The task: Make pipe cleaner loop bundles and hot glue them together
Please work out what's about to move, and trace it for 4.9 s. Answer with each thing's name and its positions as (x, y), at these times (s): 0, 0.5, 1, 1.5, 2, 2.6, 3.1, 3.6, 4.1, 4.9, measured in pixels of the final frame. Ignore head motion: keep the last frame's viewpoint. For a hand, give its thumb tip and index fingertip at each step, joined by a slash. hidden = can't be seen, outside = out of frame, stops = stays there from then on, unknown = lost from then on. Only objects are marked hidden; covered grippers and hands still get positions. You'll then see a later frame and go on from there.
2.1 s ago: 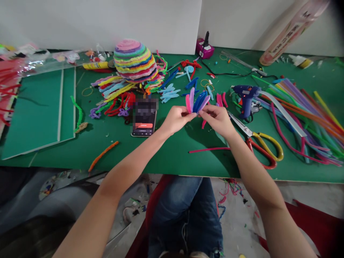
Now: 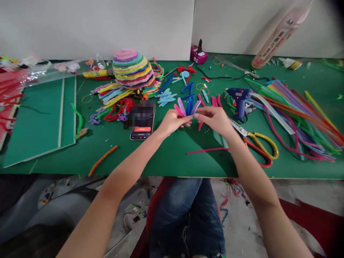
blue, purple and pink pipe cleaner loop bundle: (188, 108) (181, 102) (176, 96) (173, 94) (174, 94) (174, 94) (176, 95) (161, 86) (164, 88) (172, 93)
blue hot glue gun: (240, 97) (240, 95) (235, 97) (227, 98) (218, 105) (216, 106) (215, 106) (238, 93) (239, 97) (240, 96)
left hand: (193, 116)/(191, 121) (187, 111)/(186, 115) (181, 103)/(183, 106) (182, 102)/(182, 104) (183, 104)/(182, 105) (183, 101)/(181, 107) (183, 104)/(182, 109) (174, 94)/(171, 98) (174, 97)/(172, 100) (179, 102)/(177, 107)
right hand: (196, 115)/(199, 118) (234, 105)/(243, 105) unknown

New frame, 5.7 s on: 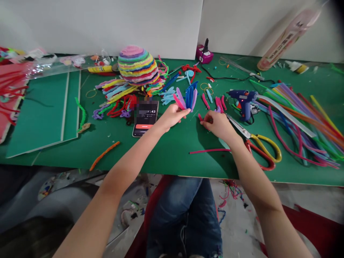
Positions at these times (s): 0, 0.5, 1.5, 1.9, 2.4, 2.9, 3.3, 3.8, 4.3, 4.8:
blue, purple and pink pipe cleaner loop bundle: (187, 100) (187, 100) (192, 105) stops
folded pink pipe cleaner loop: (202, 120) (200, 129) (205, 111) stops
left hand: (191, 110)/(188, 113) (190, 110)/(189, 113) (194, 115)/(193, 117) (195, 116)/(193, 118) (195, 116)/(193, 119) (195, 117)/(193, 117) (195, 118)/(193, 118) (195, 118)/(194, 118) (195, 114)/(194, 116) (196, 117)/(196, 115)
right hand: (201, 124)/(204, 122) (205, 133)/(202, 132) (201, 111)/(208, 118) (201, 111)/(207, 117) (200, 110)/(207, 117) stops

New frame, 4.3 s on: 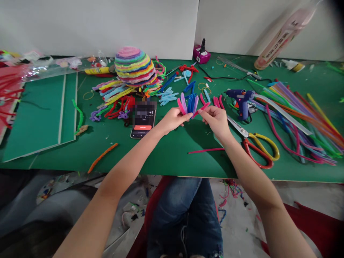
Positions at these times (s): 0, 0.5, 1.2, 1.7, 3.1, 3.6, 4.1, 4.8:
blue, purple and pink pipe cleaner loop bundle: (189, 105) (189, 105) (188, 105) (187, 109) (186, 110) (187, 113) stops
folded pink pipe cleaner loop: (202, 109) (202, 109) (201, 109) (201, 110) (198, 112) stops
left hand: (193, 114)/(192, 116) (194, 117)/(193, 115) (194, 113)/(193, 115) (195, 120)/(194, 117) (197, 119)/(195, 118) (196, 123)/(194, 123) stops
right hand: (197, 110)/(202, 116) (196, 111)/(202, 116) (196, 111)/(202, 116) (195, 112)/(201, 118) (197, 110)/(199, 115) (196, 114)/(203, 121) (197, 111)/(201, 120) (197, 119)/(198, 119)

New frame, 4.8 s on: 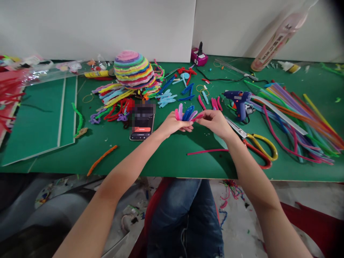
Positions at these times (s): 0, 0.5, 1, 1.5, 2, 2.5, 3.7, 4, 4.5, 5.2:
blue, purple and pink pipe cleaner loop bundle: (186, 115) (186, 115) (186, 116) (186, 115) (185, 113) (185, 114) (188, 115) (192, 110) (190, 113) (189, 110)
left hand: (195, 124)/(192, 123) (194, 123)/(194, 122) (194, 124)/(193, 122) (194, 124)/(194, 122) (194, 122)/(194, 121) (195, 123)/(194, 122) (197, 124)/(197, 123) (195, 115)/(196, 123) (196, 123)/(194, 124) (195, 120)/(196, 119)
right hand: (195, 120)/(196, 121) (196, 121)/(193, 120) (196, 121)/(195, 117) (194, 120)/(196, 116) (197, 112)/(196, 114) (200, 107)/(197, 117) (195, 113)/(195, 115) (200, 110)/(199, 111) (199, 109)/(198, 111) (196, 109)/(192, 111)

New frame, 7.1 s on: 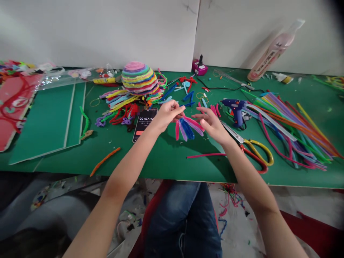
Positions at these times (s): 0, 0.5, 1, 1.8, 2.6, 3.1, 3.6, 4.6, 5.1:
blue, purple and pink pipe cleaner loop bundle: (187, 127) (192, 122) (199, 121) (196, 122) (191, 117) (185, 116) (179, 107) (176, 109) (177, 108)
blue hot glue gun: (235, 107) (235, 107) (235, 107) (235, 107) (235, 107) (235, 107) (227, 111) (211, 120) (208, 121)
folded pink pipe cleaner loop: (195, 123) (195, 114) (202, 112) (196, 117) (201, 120) (195, 116) (187, 103) hidden hidden
left hand: (184, 107)/(177, 111) (181, 105)/(175, 114) (174, 104)/(171, 99) (191, 128)/(191, 123) (195, 128)/(194, 129) (194, 124)/(191, 127) (190, 116)/(193, 115) (179, 106)/(175, 109) (180, 105)/(173, 112)
right hand: (200, 118)/(195, 110) (191, 120)/(190, 118) (195, 118)/(195, 118) (193, 121)/(191, 121) (194, 123)/(198, 126) (201, 124)/(207, 125) unknown

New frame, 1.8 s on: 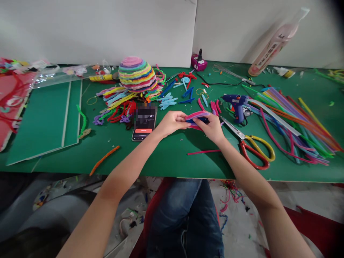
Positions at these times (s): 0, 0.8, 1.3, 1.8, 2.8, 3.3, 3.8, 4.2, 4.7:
blue, purple and pink pipe cleaner loop bundle: (197, 119) (191, 114) (185, 113) (179, 104) (176, 105) stops
blue hot glue gun: (236, 102) (236, 102) (236, 102) (228, 107) (211, 116) (208, 117) stops
folded pink pipe cleaner loop: (197, 114) (201, 117) (195, 113) (187, 99) hidden hidden hidden hidden hidden
left hand: (192, 125)/(191, 120) (195, 124)/(194, 126) (194, 121)/(192, 125) (191, 112)/(194, 111) (179, 102)/(174, 106) (180, 102)/(173, 109) (180, 103)/(177, 105) (180, 102)/(177, 107) (179, 101)/(175, 108)
right hand: (193, 118)/(191, 118) (194, 119)/(198, 123) (202, 121)/(208, 122) unknown

